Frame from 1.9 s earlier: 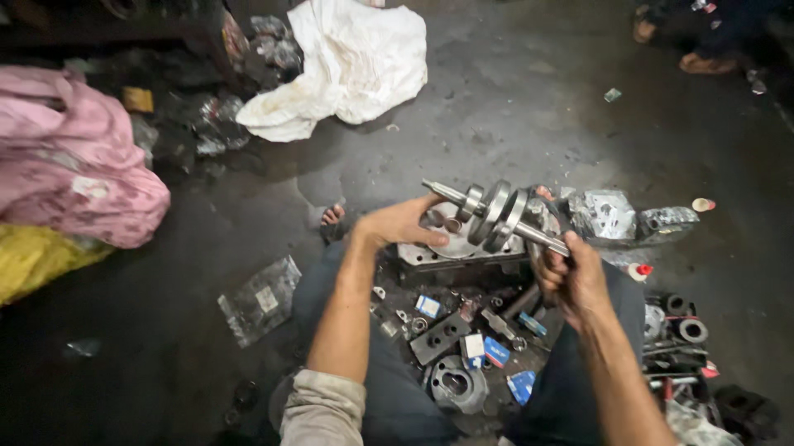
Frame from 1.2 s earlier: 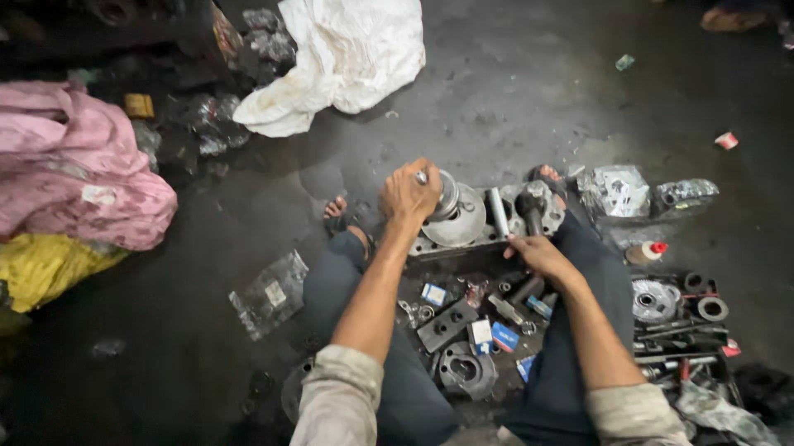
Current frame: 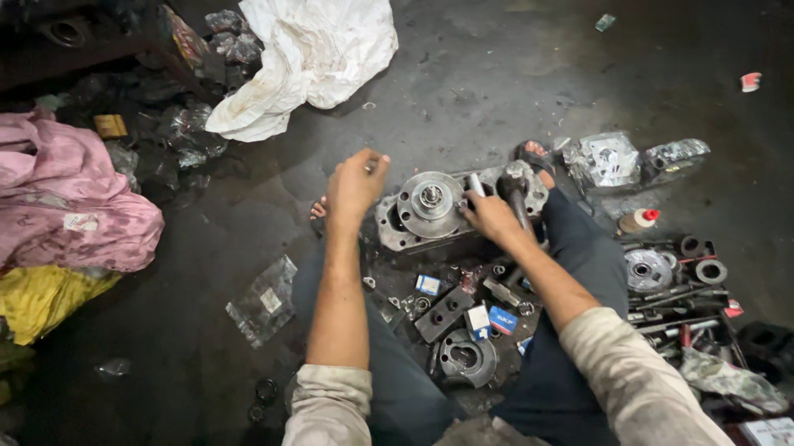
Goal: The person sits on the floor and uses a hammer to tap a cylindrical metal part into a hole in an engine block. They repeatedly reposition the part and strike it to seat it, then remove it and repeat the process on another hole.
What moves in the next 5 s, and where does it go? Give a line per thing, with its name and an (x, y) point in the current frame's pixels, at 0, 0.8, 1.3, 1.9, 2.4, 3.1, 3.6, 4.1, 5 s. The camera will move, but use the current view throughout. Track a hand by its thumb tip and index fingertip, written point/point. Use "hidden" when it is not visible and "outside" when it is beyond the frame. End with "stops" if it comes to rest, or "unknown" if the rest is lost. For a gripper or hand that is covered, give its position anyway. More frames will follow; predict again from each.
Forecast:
long steel tube: (478, 190) (481, 202) (481, 202) (481, 202) (481, 202) (481, 202) (481, 202) (481, 202) (426, 154)
left hand: (388, 156)/(382, 157) (390, 167)/(382, 167) (432, 180)/(418, 175) (410, 167)/(403, 165) (542, 207)/(540, 181) (309, 263)/(294, 248) (302, 291)/(287, 276) (482, 226)/(467, 226) (445, 170)/(441, 143)
right hand: (464, 212)/(467, 199) (465, 241)/(442, 229) (653, 297)/(642, 299) outside (720, 340)/(662, 321) (665, 338)/(688, 354) (621, 335)/(654, 357) (622, 185)/(650, 166) (530, 207)/(536, 192)

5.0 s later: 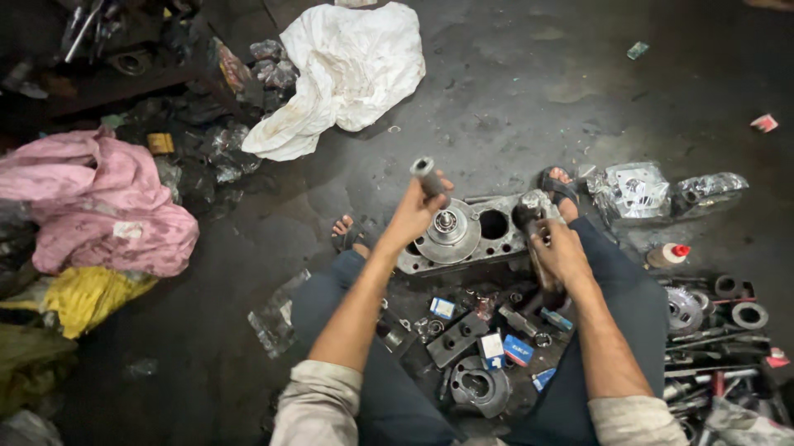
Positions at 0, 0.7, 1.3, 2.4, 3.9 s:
wooden-handled hammer: (536, 235) (539, 197) (460, 188) (474, 245) (470, 169)
long steel tube: (429, 180) (451, 205) stops
left hand: (446, 196)/(443, 169) (453, 212)/(450, 196) (449, 212)/(451, 194) (445, 213)/(448, 195) (453, 221)/(454, 200)
right hand: (533, 236)/(541, 221) (523, 226)/(545, 208) (457, 216)/(472, 196) (468, 261)/(475, 269) (463, 201)/(472, 185)

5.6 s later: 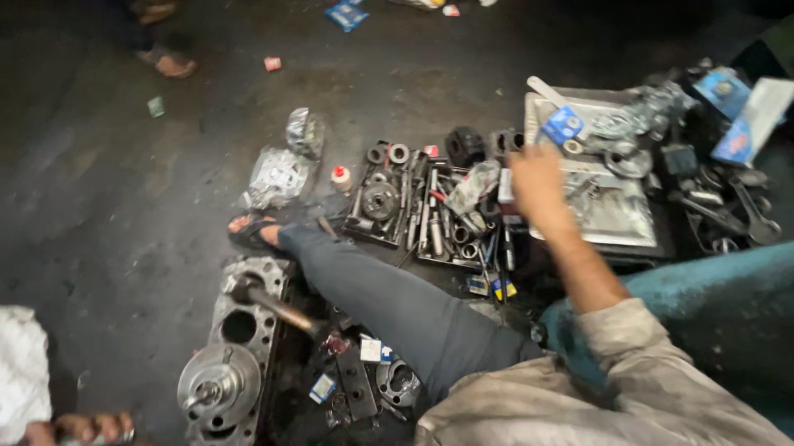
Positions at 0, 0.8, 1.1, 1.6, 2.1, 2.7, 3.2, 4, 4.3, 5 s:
long steel tube: hidden outside outside outside outside outside (105, 409) (95, 437) stops
right hand: (519, 183)/(514, 169) (462, 171)/(465, 156) (267, 324)/(245, 308) (206, 369)/(181, 375) (241, 337)/(226, 327) (248, 337)/(243, 328) (253, 337)/(247, 329) (255, 344)/(248, 336) (261, 346)/(255, 338) (272, 344)/(266, 333)

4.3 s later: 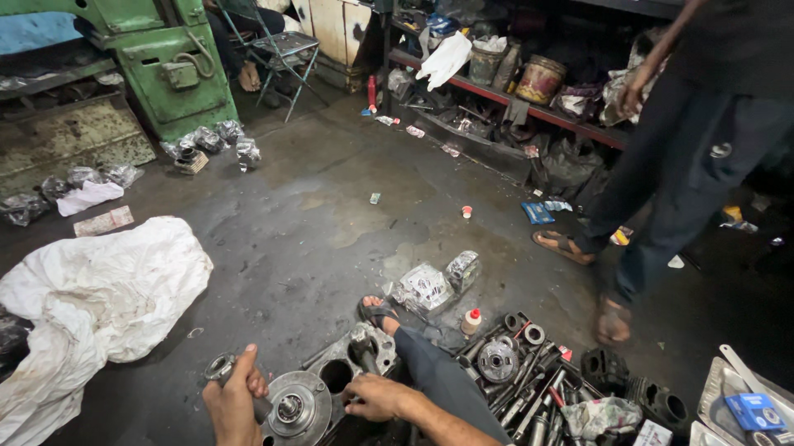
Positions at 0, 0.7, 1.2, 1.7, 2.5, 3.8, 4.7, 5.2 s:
long steel tube: (241, 388) (242, 387) (239, 371) (248, 365) (247, 366) (252, 383) (246, 384) (243, 383)
left hand: (251, 348)/(249, 368) (254, 347)/(251, 374) (266, 343)/(255, 376) (278, 338)/(266, 372) (276, 337)/(266, 374) (263, 347)/(265, 369) (257, 347)/(258, 372) (255, 348)/(257, 373)
right hand: (348, 412)/(344, 401) (353, 418)/(349, 405) (363, 411)/(352, 401) (360, 402)/(350, 392) (362, 408)/(353, 395) (357, 429)/(352, 402) (348, 430)/(346, 403) (347, 430)/(346, 403)

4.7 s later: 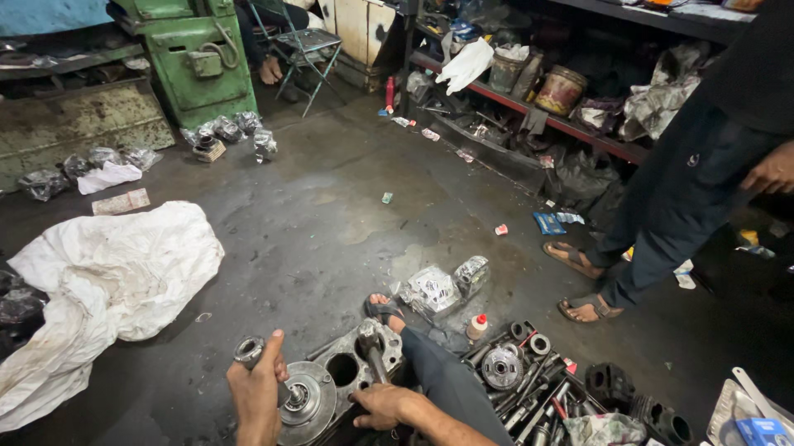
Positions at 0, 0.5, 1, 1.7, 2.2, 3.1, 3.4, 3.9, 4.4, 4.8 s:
long steel tube: (264, 370) (262, 369) (263, 371) (259, 373) (258, 373) (259, 373) (258, 376) (292, 378) stops
left hand: (277, 335)/(277, 359) (275, 335)/(276, 360) (274, 337)/(273, 360) (272, 338)/(272, 361) (270, 340)/(271, 361) (270, 339)/(270, 364) (269, 342)/(268, 368) (301, 340)/(296, 362) stops
right hand: (357, 425)/(354, 398) (355, 424)/(354, 398) (358, 425)/(355, 397) (359, 423)/(357, 394) (358, 424)/(356, 394) (357, 425)/(358, 403) (351, 424)/(348, 400) (318, 411)/(311, 394) (312, 404)/(312, 391) (312, 399)/(312, 379)

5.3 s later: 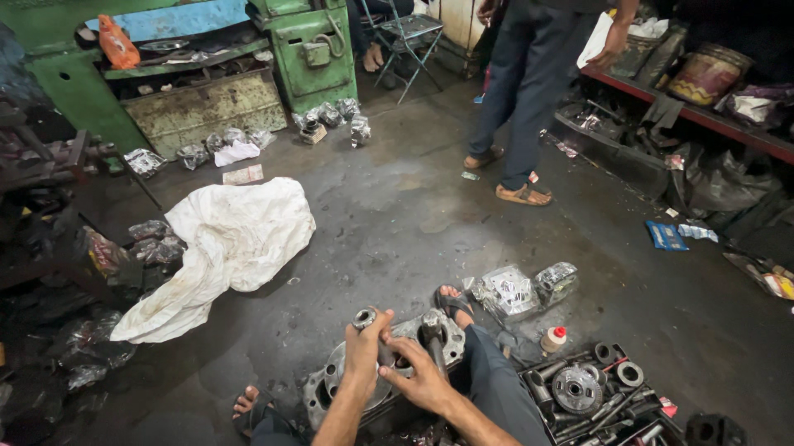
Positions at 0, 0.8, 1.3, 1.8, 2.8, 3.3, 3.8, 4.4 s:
long steel tube: (377, 339) (410, 347) (408, 342) (419, 339) (347, 355) stops
left hand: (387, 314)/(382, 329) (431, 345)/(418, 333) (426, 350)/(407, 320) (366, 348)/(348, 326) (354, 354)/(348, 335) (360, 354)/(355, 338) (360, 368)/(355, 346) (365, 369)/(352, 348)
right hand: (381, 372)/(385, 343) (391, 362)/(398, 327) (396, 356)/(395, 340) (406, 346)/(417, 331) (416, 348)/(415, 334) stops

